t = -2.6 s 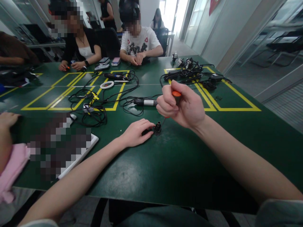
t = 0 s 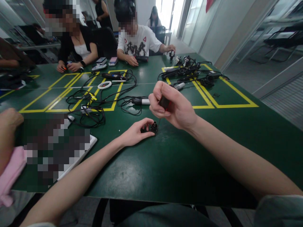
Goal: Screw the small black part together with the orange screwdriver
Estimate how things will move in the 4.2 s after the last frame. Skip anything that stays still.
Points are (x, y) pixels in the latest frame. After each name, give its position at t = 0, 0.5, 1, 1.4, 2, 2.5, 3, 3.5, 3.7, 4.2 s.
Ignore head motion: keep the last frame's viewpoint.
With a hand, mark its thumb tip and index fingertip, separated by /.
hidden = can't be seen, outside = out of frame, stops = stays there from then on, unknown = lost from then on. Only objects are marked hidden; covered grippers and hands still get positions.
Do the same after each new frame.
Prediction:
right hand: (159, 83)/(161, 100) (159, 82)/(159, 103) (159, 80)/(158, 98) (161, 77)/(159, 104) (160, 79)/(158, 105) (159, 86)/(161, 101) (158, 88)/(161, 104) (160, 88)/(160, 106) (160, 86)/(160, 101) (160, 87)/(158, 106)

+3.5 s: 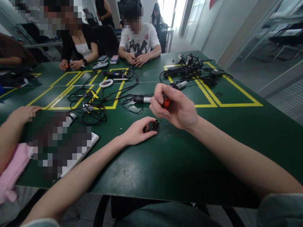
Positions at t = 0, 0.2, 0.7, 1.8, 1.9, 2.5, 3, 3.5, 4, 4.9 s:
right hand: (164, 84)/(163, 103) (164, 83)/(163, 98) (164, 83)/(161, 103) (164, 75)/(162, 108) (164, 74)/(164, 109) (166, 78)/(162, 102) (170, 70)/(162, 104) (165, 79)/(160, 98) (165, 73)/(160, 103) (164, 73)/(162, 106)

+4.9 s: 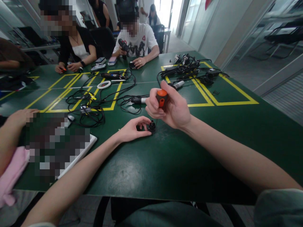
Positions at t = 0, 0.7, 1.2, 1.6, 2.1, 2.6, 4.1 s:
left hand: (152, 134)/(152, 125) (153, 133)/(154, 124) (153, 133)/(153, 124) (153, 133)/(154, 124) (152, 131)/(152, 128) (149, 126)/(153, 124) (150, 129)/(154, 125)
right hand: (158, 74)/(158, 107) (160, 78)/(156, 105) (158, 81)/(155, 100) (161, 76)/(153, 105) (163, 73)/(153, 100) (158, 76)/(158, 106) (163, 73)/(161, 109)

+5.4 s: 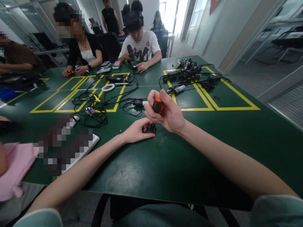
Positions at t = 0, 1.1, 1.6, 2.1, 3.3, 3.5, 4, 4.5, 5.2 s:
orange and black screwdriver: (158, 108) (160, 105) (160, 106) (158, 105) (165, 112) (162, 112) (160, 109) (163, 108) (165, 107)
small black part: (151, 129) (152, 123) (153, 126) stops
left hand: (156, 136)/(151, 130) (152, 139)/(153, 132) (150, 140)/(153, 133) (158, 139)/(153, 133) (161, 137)/(157, 130) (161, 136)/(152, 132) (161, 137)/(149, 135) (160, 136)/(149, 135) (159, 136)/(148, 137)
right hand: (155, 87)/(152, 107) (160, 79)/(157, 109) (160, 79)/(156, 111) (158, 82)/(154, 110) (153, 113)/(158, 116) (162, 115)/(156, 113) (158, 111)/(157, 111) (157, 112)/(158, 110) (160, 107)/(158, 105)

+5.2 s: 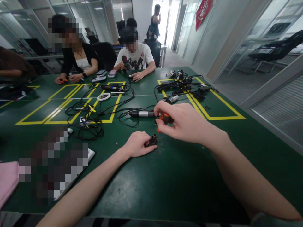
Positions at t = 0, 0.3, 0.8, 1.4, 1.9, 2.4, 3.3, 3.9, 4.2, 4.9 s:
orange and black screwdriver: (162, 121) (161, 123) (157, 127) (156, 127) (158, 125) (164, 117) (163, 124) (164, 121) (166, 118) (166, 123)
left hand: (157, 147)/(145, 147) (156, 150)/(144, 147) (144, 134)/(146, 135) (144, 135)/(146, 135) (148, 146)/(158, 141) (154, 147)/(154, 139) stops
right hand: (158, 121)/(156, 118) (152, 124)/(155, 121) (148, 126)/(151, 130) (153, 124)/(151, 125) (157, 116)/(154, 128) (161, 108)/(161, 114) (160, 103)/(163, 131) (168, 98)/(161, 123) (173, 99)/(167, 124) (166, 99)/(170, 131)

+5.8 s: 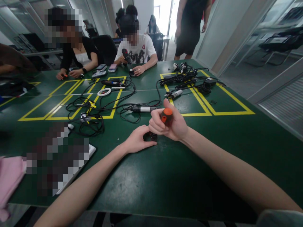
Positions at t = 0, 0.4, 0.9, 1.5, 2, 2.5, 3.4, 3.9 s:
orange and black screwdriver: (164, 119) (162, 117) (163, 117) (165, 118) (165, 119) (164, 118) (163, 117) (158, 115)
right hand: (162, 95)/(166, 127) (171, 96)/(161, 120) (175, 101)/(161, 121) (175, 100)/(163, 125) (172, 101)/(163, 126) (170, 100)/(161, 126) (179, 102)/(158, 122) (145, 119)/(153, 130)

